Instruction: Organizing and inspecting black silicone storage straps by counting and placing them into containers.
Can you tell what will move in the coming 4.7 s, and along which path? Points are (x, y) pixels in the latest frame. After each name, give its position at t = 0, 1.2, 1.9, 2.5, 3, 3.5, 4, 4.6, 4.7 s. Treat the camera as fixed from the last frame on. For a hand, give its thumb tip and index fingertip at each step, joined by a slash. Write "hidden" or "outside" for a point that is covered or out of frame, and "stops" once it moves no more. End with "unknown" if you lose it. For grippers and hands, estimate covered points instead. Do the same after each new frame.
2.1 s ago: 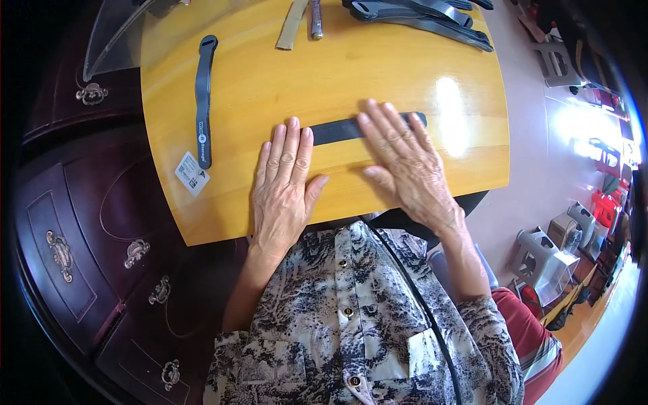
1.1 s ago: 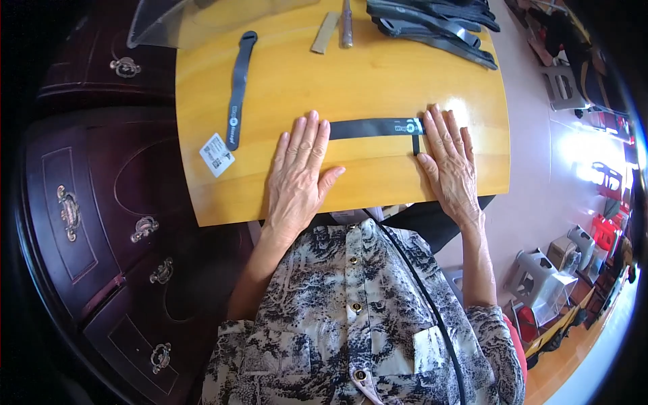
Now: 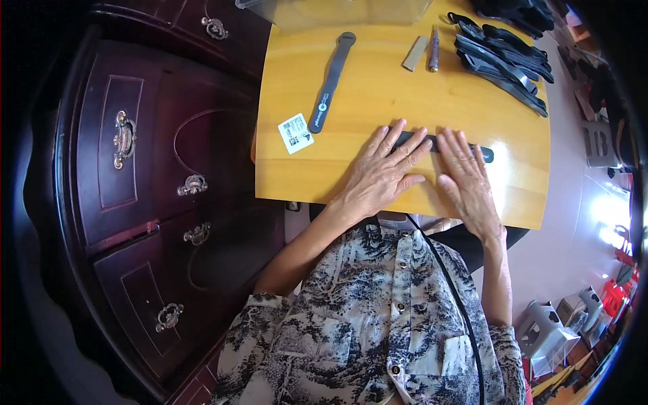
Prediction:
stacked bunch of black straps: (331, 81) (346, 114) (351, 117) (344, 120) (355, 117) (357, 113) (361, 106) (340, 95) (341, 94)
left hand: (421, 180)/(429, 139) (336, 168)/(315, 146) (361, 170)/(356, 146) (359, 170)/(355, 150) (361, 171)/(360, 150) (348, 171)/(336, 147) (330, 157)/(326, 138) (337, 159)/(335, 143) (340, 158)/(340, 143)
right hand: (437, 177)/(442, 138) (347, 160)/(345, 147) (379, 170)/(378, 159) (374, 171)/(379, 160) (375, 170)/(378, 162) (360, 167)/(370, 164) (341, 160)/(351, 156) (349, 156)/(349, 147) (353, 155)/(353, 148)

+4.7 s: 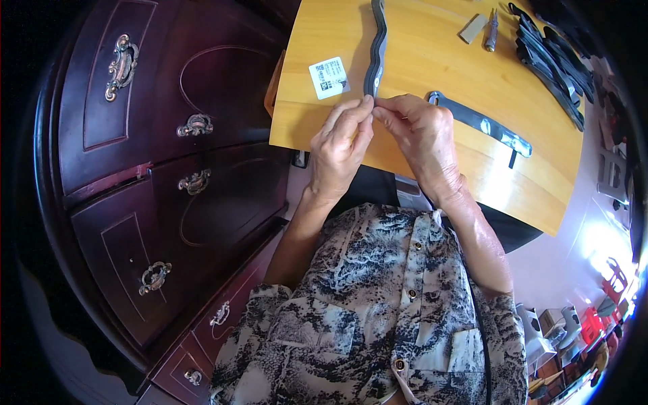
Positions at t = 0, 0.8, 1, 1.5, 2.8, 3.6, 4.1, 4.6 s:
stacked bunch of black straps: (377, 49) (385, 48) (390, 49) (395, 56) (403, 73) (386, 119) (379, 94) (452, 123)
left hand: (366, 117)/(370, 100) (380, 119)/(382, 102) (380, 116)/(381, 104) (381, 106)/(374, 88) (367, 123)/(375, 117) (391, 131)/(399, 114) (378, 114)/(389, 108) (430, 173)/(434, 152)
right hand: (382, 115)/(383, 108) (383, 104)/(392, 110) (384, 105)/(392, 110) (384, 115)/(396, 118) (371, 143)/(394, 129) (395, 107)/(399, 124) (391, 118)/(391, 65) (539, 18)/(510, 10)

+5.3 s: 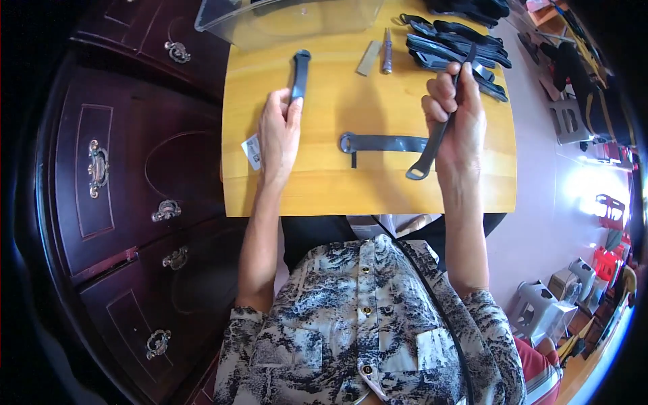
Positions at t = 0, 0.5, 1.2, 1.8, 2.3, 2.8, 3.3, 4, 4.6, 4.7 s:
stacked bunch of black straps: (298, 93) (286, 100) stops
single black logo strap: (441, 124) (438, 136) (417, 182) (372, 223) (372, 202) (377, 189) (382, 173) (379, 179) stops
left hand: (297, 99)/(289, 96) (372, 133)/(372, 126) (361, 198)/(369, 209) (360, 225)/(361, 232) (351, 196)/(358, 190) (331, 182)/(337, 180) (318, 179)/(317, 170) (309, 188)/(304, 180) (315, 190)/(313, 184) (316, 190)/(312, 183)
right hand: (472, 66)/(454, 71) (484, 93)/(461, 100) (518, 137)/(495, 136) (390, 238)/(395, 223) (384, 207)/(389, 215) (431, 196)/(430, 196) (452, 177)/(449, 179) (454, 183)/(454, 186) (464, 189)/(464, 191) (465, 187)/(465, 189)

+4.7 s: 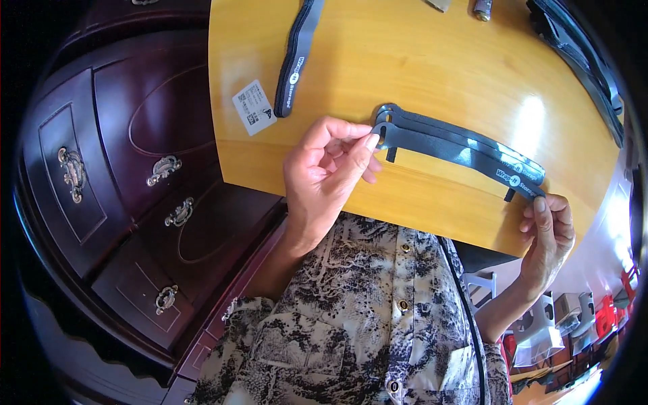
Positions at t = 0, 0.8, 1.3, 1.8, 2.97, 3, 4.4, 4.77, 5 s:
single black logo strap: (461, 153) (459, 157) (474, 166) (472, 168) (267, 288) (267, 290) (314, 275) (371, 236) (438, 186)
left hand: (372, 144)/(369, 132) (364, 151)/(360, 140) (374, 145)/(371, 136) (478, 148)/(510, 169) (480, 120)/(510, 132) (479, 120)/(509, 131) (495, 170)/(532, 150) (494, 183)/(520, 196) (426, 195)/(446, 180)
right hand: (541, 199)/(539, 199) (530, 207)/(534, 209) (426, 202)/(441, 200) (441, 211)/(449, 208) (289, 302)/(296, 291) (294, 301)/(301, 290) (334, 301)/(342, 295) (438, 257)/(447, 257) (520, 216)/(522, 215)

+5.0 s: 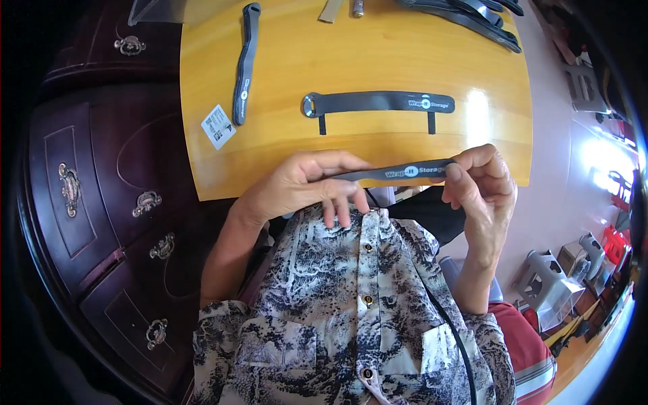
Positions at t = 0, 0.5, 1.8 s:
single black logo strap: (359, 175) (374, 186) (382, 127)
left hand: (350, 186)/(372, 171) (368, 191)/(375, 187) (302, 134)/(311, 132)
right hand: (450, 171)/(454, 170) (379, 209)/(387, 169) (464, 131)/(459, 135)

